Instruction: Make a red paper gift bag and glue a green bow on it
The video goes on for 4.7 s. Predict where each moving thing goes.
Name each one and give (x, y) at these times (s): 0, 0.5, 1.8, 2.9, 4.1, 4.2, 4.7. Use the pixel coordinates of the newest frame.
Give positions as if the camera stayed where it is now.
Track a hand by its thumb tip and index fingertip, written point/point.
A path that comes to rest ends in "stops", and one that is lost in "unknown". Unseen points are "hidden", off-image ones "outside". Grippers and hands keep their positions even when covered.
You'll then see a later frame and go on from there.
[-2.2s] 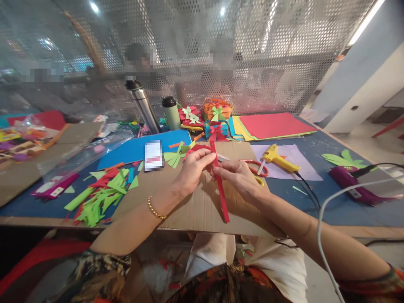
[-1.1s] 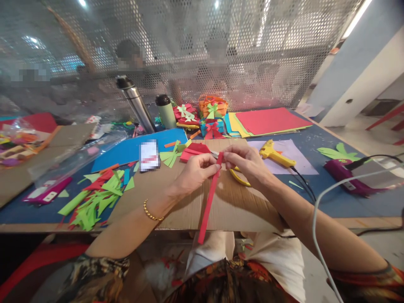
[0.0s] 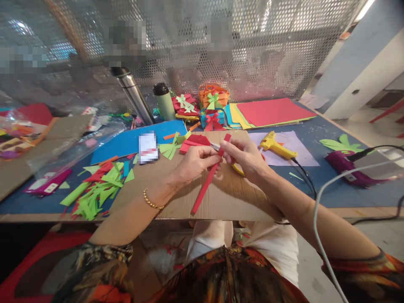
long red paper strip: (211, 173) (216, 161) (229, 146) (243, 135) (255, 122) (253, 124) (258, 121)
folded red paper bag: (194, 142) (194, 142) (194, 142) (194, 142) (196, 147) (197, 147) (203, 148)
left hand: (227, 159)/(221, 163) (230, 160)/(221, 165) (228, 157)/(219, 164) (219, 145)/(220, 158) (185, 147)/(179, 151) (186, 149)/(181, 152) (196, 144)/(190, 140)
right hand: (217, 142)/(226, 155) (219, 140)/(227, 153) (230, 135)/(240, 144) (246, 126)/(256, 137) (239, 122)/(250, 136) (237, 124)/(247, 136) (243, 121)/(249, 132)

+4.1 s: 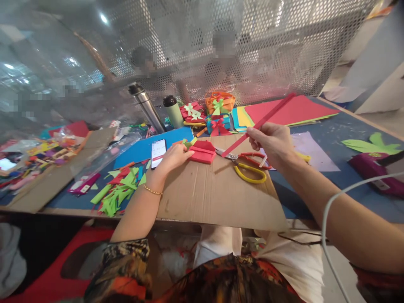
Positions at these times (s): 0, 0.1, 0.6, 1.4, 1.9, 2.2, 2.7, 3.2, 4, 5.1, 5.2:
long red paper strip: (257, 127) (257, 128) (261, 125) (245, 138) (245, 138) (245, 138) (247, 134) (251, 140) (239, 152) (231, 153) (231, 153)
folded red paper bag: (202, 152) (203, 152) (206, 154) (210, 189) (208, 191) (207, 191) (208, 191) (207, 192) (204, 195) (208, 185) (208, 184)
left hand: (192, 152)/(187, 157) (194, 154)/(188, 158) (200, 151)/(195, 147) (214, 174)/(217, 173) (213, 176)/(216, 175) (213, 175)/(215, 177) (213, 176)/(216, 176) (214, 177)/(217, 176) (214, 177)/(212, 181) (211, 169)/(211, 170) (211, 167)/(212, 166)
right hand: (240, 128)/(253, 141) (239, 130)/(250, 141) (243, 127)/(251, 137) (233, 141)/(242, 149) (229, 144)/(238, 150) (229, 143)/(238, 152) (235, 141)/(235, 147) (240, 146)/(241, 145) (232, 158)/(236, 159) (227, 174)/(227, 171) (221, 170)/(223, 166)

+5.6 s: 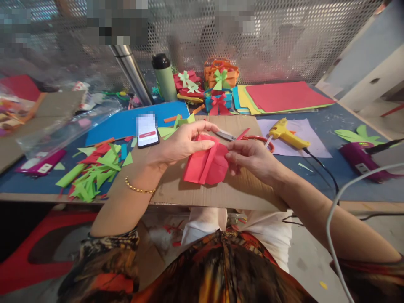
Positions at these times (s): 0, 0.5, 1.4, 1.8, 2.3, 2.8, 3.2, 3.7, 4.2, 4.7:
folded red paper bag: (207, 162) (211, 148) (221, 152) (220, 152) (220, 153) (222, 162) stops
left hand: (215, 146)/(219, 132) (218, 136)/(211, 132) (218, 140)/(214, 140) (213, 140)/(214, 134) (213, 142)/(217, 135) (220, 152)/(217, 154) (217, 146)/(216, 145) (215, 148)/(219, 141) (212, 144)/(221, 144) (219, 148)/(219, 143)
right hand: (219, 158)/(219, 157) (221, 148)/(225, 153) (233, 142)/(228, 140) (233, 143)/(230, 135) (232, 143)/(229, 134) (224, 151)/(220, 149) (226, 148)/(223, 146) (228, 149)/(222, 140) (231, 149)/(222, 142) (235, 151)/(219, 145)

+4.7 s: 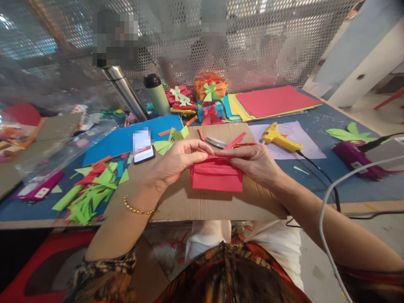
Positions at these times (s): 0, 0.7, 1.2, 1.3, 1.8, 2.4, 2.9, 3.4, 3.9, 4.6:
folded red paper bag: (217, 173) (215, 166) (218, 171) (218, 172) (216, 173) (213, 173) (214, 174) (216, 182) (219, 174) (221, 173)
left hand: (211, 160)/(211, 154) (207, 156)/(212, 149) (207, 159)/(216, 155) (208, 161)/(217, 158) (216, 158)/(214, 162) (215, 158)/(213, 162) (215, 161)/(212, 164) (222, 166)/(214, 169) (217, 159)/(206, 166) (217, 155)/(200, 167)
right hand: (228, 160)/(212, 156) (223, 145)/(219, 158) (217, 159)/(221, 163) (217, 159)/(222, 162) (218, 156)/(218, 161) (219, 156)/(224, 165) (223, 145)/(224, 165) (214, 164)/(227, 173) (220, 158)/(228, 168) (222, 157)/(227, 165)

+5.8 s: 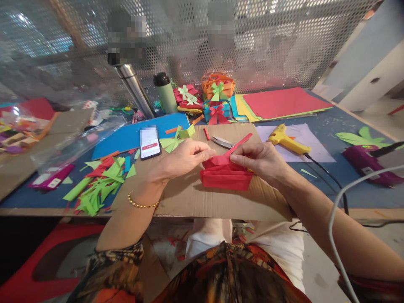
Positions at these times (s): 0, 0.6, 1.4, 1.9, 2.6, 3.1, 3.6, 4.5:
folded red paper bag: (225, 172) (220, 172) (221, 178) (223, 181) (225, 176) (226, 174) (226, 174) (221, 178)
left hand: (218, 155)/(206, 166) (224, 159)/(214, 167) (230, 162)/(216, 171) (233, 154)/(210, 166) (217, 154)/(208, 161) (217, 135)/(209, 154) (220, 156)/(209, 163) (224, 161)/(217, 167)
right hand: (225, 157)/(234, 165) (237, 140)/(234, 162) (228, 157)/(240, 170) (222, 162)/(234, 170) (228, 160)/(235, 168) (229, 157)/(237, 165) (228, 157)/(240, 167) (219, 160)/(232, 167)

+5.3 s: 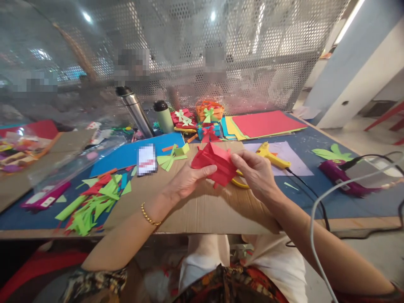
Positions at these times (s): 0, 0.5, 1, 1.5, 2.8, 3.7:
folded red paper bag: (214, 163) (216, 168) (215, 169) (216, 155) (139, 96) (193, 145)
left hand: (220, 166)/(219, 159) (222, 172)/(220, 164) (215, 164)/(213, 154) (221, 164)/(210, 148) (164, 112)/(164, 112) (203, 152)/(201, 148)
right hand: (228, 154)/(230, 166) (227, 156)/(227, 161) (227, 163)/(222, 156) (224, 161)/(228, 153) (213, 171)/(213, 177) (259, 157)/(275, 162)

